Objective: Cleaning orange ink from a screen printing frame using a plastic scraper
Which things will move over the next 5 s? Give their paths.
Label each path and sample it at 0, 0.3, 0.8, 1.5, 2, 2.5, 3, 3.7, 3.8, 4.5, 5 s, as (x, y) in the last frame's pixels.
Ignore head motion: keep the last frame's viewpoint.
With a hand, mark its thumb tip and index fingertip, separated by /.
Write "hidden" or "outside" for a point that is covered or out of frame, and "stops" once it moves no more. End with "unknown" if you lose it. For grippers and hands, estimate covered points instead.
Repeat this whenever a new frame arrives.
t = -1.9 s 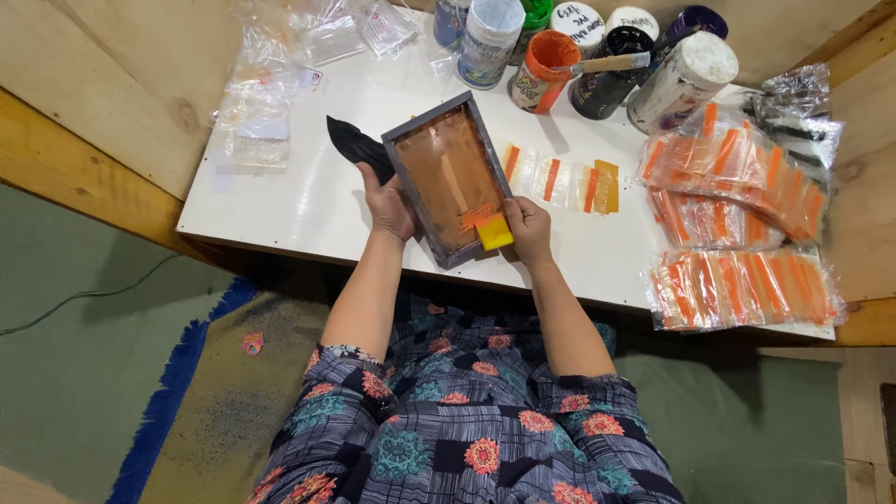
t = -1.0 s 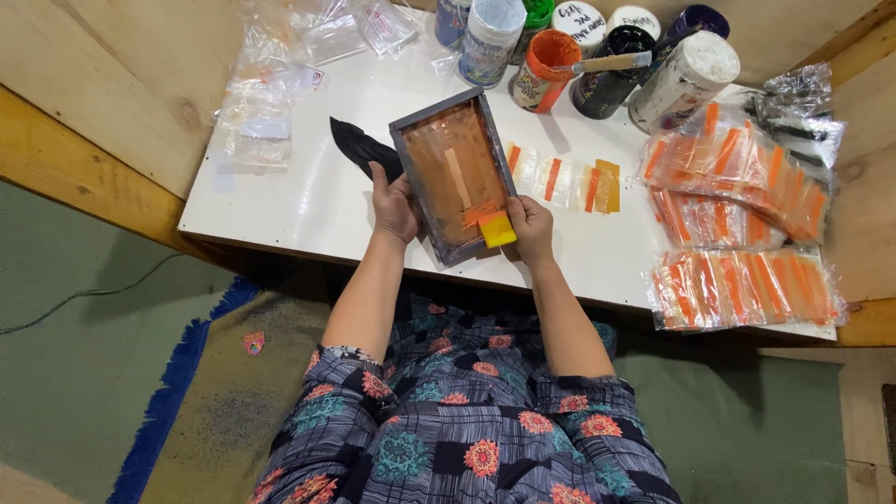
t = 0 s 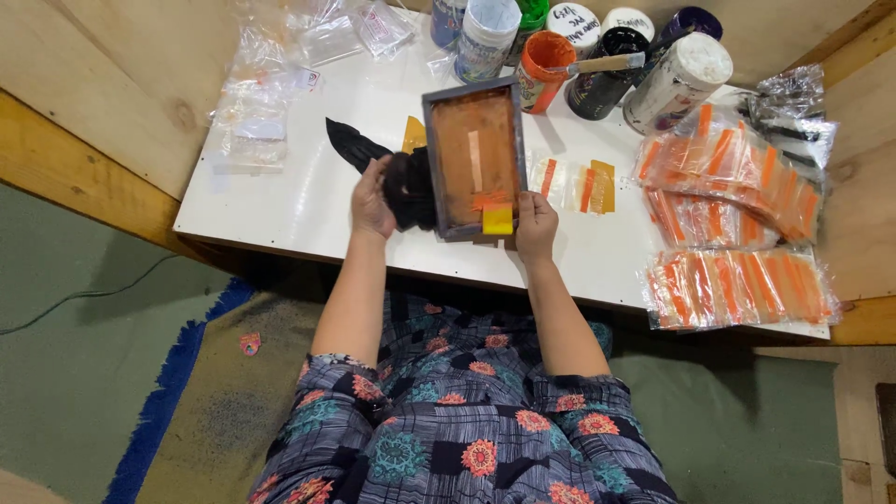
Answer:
gray screen printing frame: (476, 160) (474, 159) (489, 151) (495, 150) (443, 169) (402, 155) (478, 153) stops
yellow plastic scraper: (497, 218) (495, 219) (499, 215) (501, 211) (452, 221) (389, 208) (474, 200) stops
black cloth rag: (392, 176) (376, 172) (381, 167) (368, 173) (263, 147) stops
left hand: (373, 161)/(390, 158) (334, 149)/(316, 137) (386, 188)/(371, 171) (367, 178)/(357, 171) (397, 180)/(393, 181) (349, 178)/(343, 157) (426, 179)/(434, 153) (424, 181)/(425, 151) stops
right hand: (526, 192)/(513, 202) (525, 191)/(512, 201) (531, 191)/(518, 194) (535, 190)/(522, 198) (483, 202)/(487, 188) (400, 233)/(432, 179) (479, 221)/(508, 180) (484, 224)/(504, 188) stops

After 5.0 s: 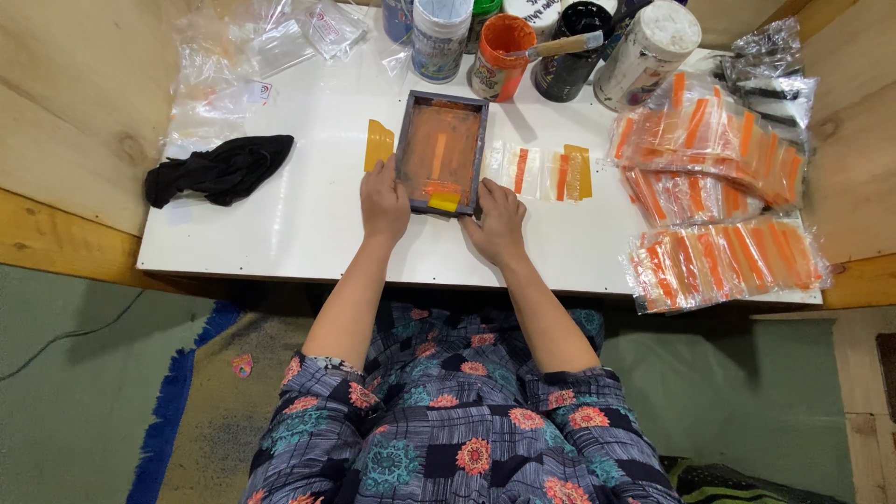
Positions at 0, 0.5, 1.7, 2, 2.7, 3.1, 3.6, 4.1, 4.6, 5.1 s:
left hand: (394, 184)/(392, 159) (388, 185)/(389, 158) (393, 183)/(392, 160) (393, 182)/(392, 163) (412, 136)/(395, 117) (417, 139)/(402, 121) (417, 138)/(404, 122) (414, 136)/(403, 122) (408, 135)/(398, 119) (400, 140)/(398, 120)

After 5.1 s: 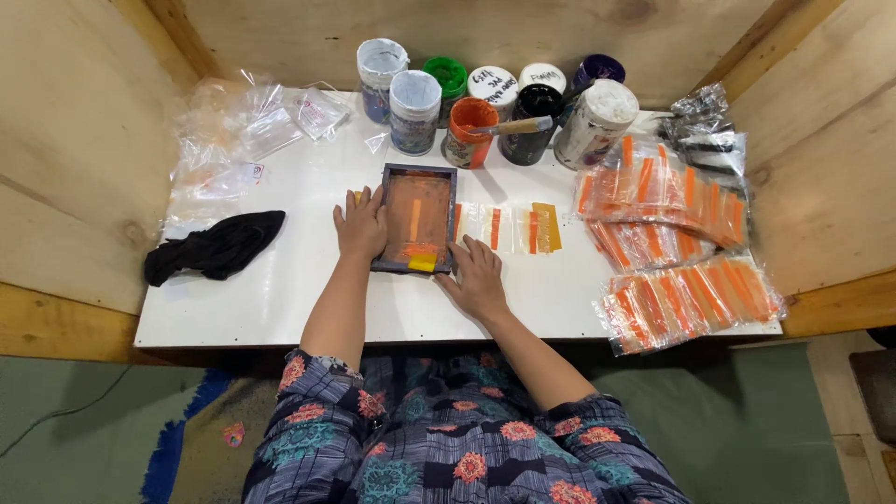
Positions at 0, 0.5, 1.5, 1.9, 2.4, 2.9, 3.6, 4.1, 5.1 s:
yellow plastic scraper: (423, 262) (423, 262) (428, 246) (425, 230) (416, 199) (424, 197) (419, 218) (414, 181) (424, 228)
right hand: (437, 277)/(451, 245) (441, 273)/(459, 237) (433, 251)/(428, 237) (432, 231)/(428, 227) (420, 201)/(422, 202) (427, 200)/(420, 194) (422, 221)/(422, 212) (420, 188)/(418, 185) (437, 233)/(431, 234)

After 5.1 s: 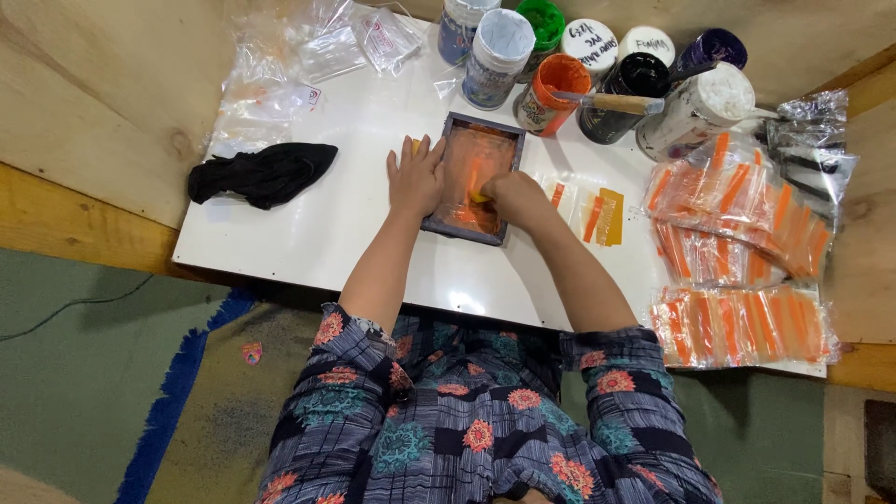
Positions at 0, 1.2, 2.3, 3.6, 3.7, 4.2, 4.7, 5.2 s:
yellow plastic scraper: (482, 192) (480, 164) (472, 193) (477, 137) (476, 139) (460, 194) (482, 132) (472, 148)
right hand: (495, 201)/(488, 200) (490, 167)/(487, 168) (481, 201)/(480, 201) (483, 147)/(478, 141) (482, 147)/(478, 142) (472, 206)/(466, 203) (489, 137)/(487, 134) (481, 151)/(474, 152)

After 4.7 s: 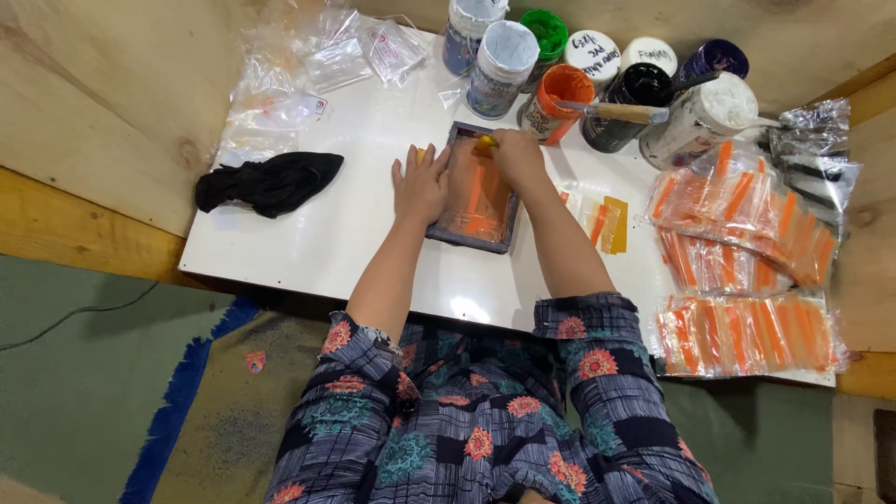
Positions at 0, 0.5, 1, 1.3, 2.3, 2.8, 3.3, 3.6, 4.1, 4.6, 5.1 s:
yellow plastic scraper: (486, 143) (476, 158) (465, 205) (483, 174) (472, 173) (466, 217) (470, 219) (471, 217) (472, 217) (470, 226) (471, 226)
right hand: (493, 147)/(491, 144) (485, 161)/(479, 162) (479, 219)/(476, 217) (488, 186)/(485, 183) (475, 179)/(469, 170) (480, 220)/(473, 218) (480, 220)/(475, 214) (479, 217)/(475, 212) (482, 220)/(479, 215) (480, 226)/(476, 225) (481, 226)/(480, 225)

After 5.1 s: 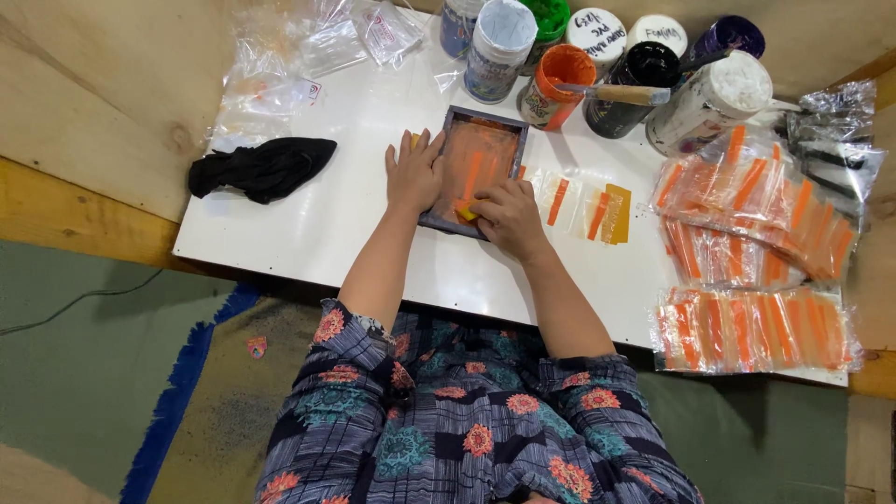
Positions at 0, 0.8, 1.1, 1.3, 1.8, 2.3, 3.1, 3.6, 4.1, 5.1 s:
yellow plastic scraper: (466, 211) (468, 211) (469, 213) (472, 212) (502, 144) (485, 131) (467, 190) (497, 136) (482, 144) (474, 187)
right hand: (477, 212)/(476, 211) (478, 211)/(473, 210) (478, 215)/(474, 212) (478, 214)/(473, 210) (506, 146)/(507, 132) (490, 138)/(486, 131) (475, 216)/(471, 192) (498, 142)/(494, 131) (479, 143)/(481, 147) (480, 193)/(473, 187)

